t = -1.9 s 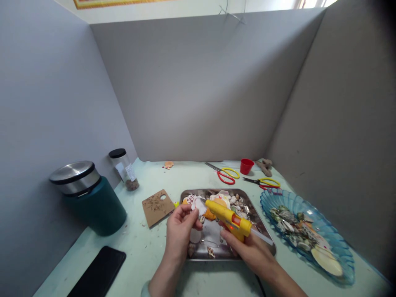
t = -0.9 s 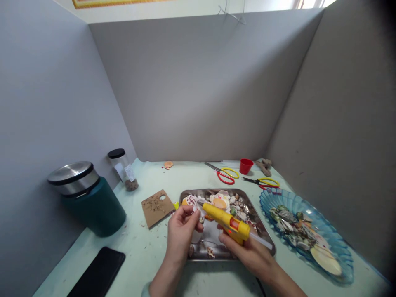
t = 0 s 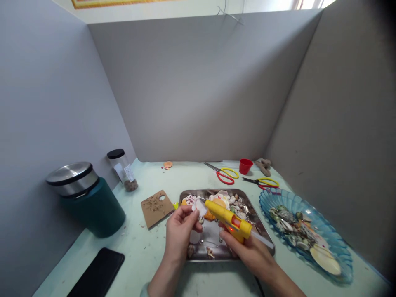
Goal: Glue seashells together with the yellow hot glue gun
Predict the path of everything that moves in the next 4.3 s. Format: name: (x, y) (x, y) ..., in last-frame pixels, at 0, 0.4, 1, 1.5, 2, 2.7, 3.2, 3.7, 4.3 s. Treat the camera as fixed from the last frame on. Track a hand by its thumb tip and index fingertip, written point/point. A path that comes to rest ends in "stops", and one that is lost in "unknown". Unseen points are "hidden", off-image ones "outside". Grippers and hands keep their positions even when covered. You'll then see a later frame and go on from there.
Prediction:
right hand: (223, 231)/(218, 223) (222, 231)/(218, 222) (221, 232)/(217, 226) (221, 235)/(217, 228) (220, 235)/(216, 231) (223, 231)/(218, 224) (223, 230)/(218, 225) unknown

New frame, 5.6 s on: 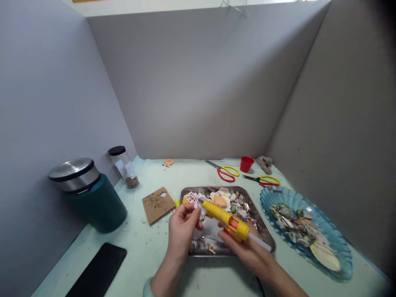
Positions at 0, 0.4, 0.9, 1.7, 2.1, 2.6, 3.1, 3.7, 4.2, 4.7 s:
yellow hot glue gun: (228, 220) (229, 220) (240, 210) (248, 208) (253, 206) (243, 211) (241, 212) (243, 213) (244, 216) (245, 217)
pair of white seashells: (200, 205) (200, 205) (216, 222) (216, 220) (213, 219) (218, 221) (219, 222) (219, 225) stops
left hand: (202, 205)/(197, 209) (201, 205)/(197, 208) (212, 218)/(208, 220) (214, 216)/(209, 219) (214, 214)/(210, 211) (221, 218)/(216, 217) (219, 217)/(217, 216) (221, 219)/(216, 222) (221, 219)/(216, 225) (221, 220)/(216, 227)
right hand: (221, 233)/(216, 227) (221, 232)/(217, 227) (226, 220)/(225, 217) unknown

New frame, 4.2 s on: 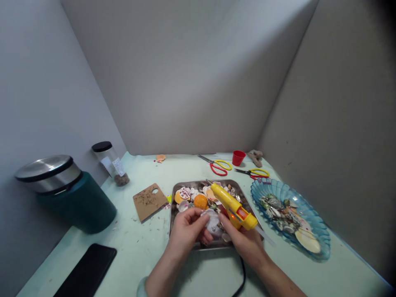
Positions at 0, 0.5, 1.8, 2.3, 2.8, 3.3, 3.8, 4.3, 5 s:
left hand: (212, 213)/(208, 219) (212, 214)/(208, 221) (214, 216)/(211, 217) (215, 219)/(213, 214) (213, 217)/(211, 215) (214, 216)/(211, 219) (214, 216)/(214, 219) (215, 218)/(213, 221) (214, 220)/(215, 213)

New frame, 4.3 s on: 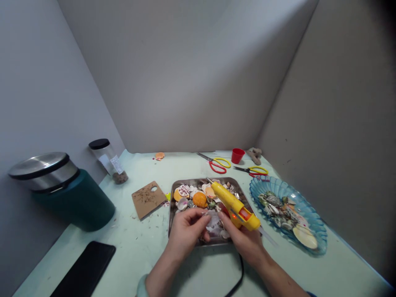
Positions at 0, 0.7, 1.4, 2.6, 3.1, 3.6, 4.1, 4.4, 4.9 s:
yellow hot glue gun: (236, 208) (241, 207) (236, 208) (234, 207) (234, 209) (235, 206) (236, 206) (234, 207) (218, 215)
pair of white seashells: (212, 219) (213, 214) (211, 218) (211, 218) (211, 219) (212, 218) (202, 206) (196, 204) (190, 200)
left hand: (214, 215)/(212, 218) (213, 217)/(214, 210) (208, 208)/(212, 212) (209, 208)/(209, 215) (209, 209)/(209, 215) (211, 213)/(209, 212) (199, 204)/(197, 203) (194, 200)/(191, 204) (189, 199)/(186, 204)
right hand: (220, 214)/(221, 206) (222, 212)/(222, 204) (221, 213)/(222, 206) (219, 212)/(220, 209) (219, 215)/(218, 212) (220, 212)/(219, 207) (220, 213)/(220, 205) (219, 217)/(217, 209) (209, 226)/(207, 221)

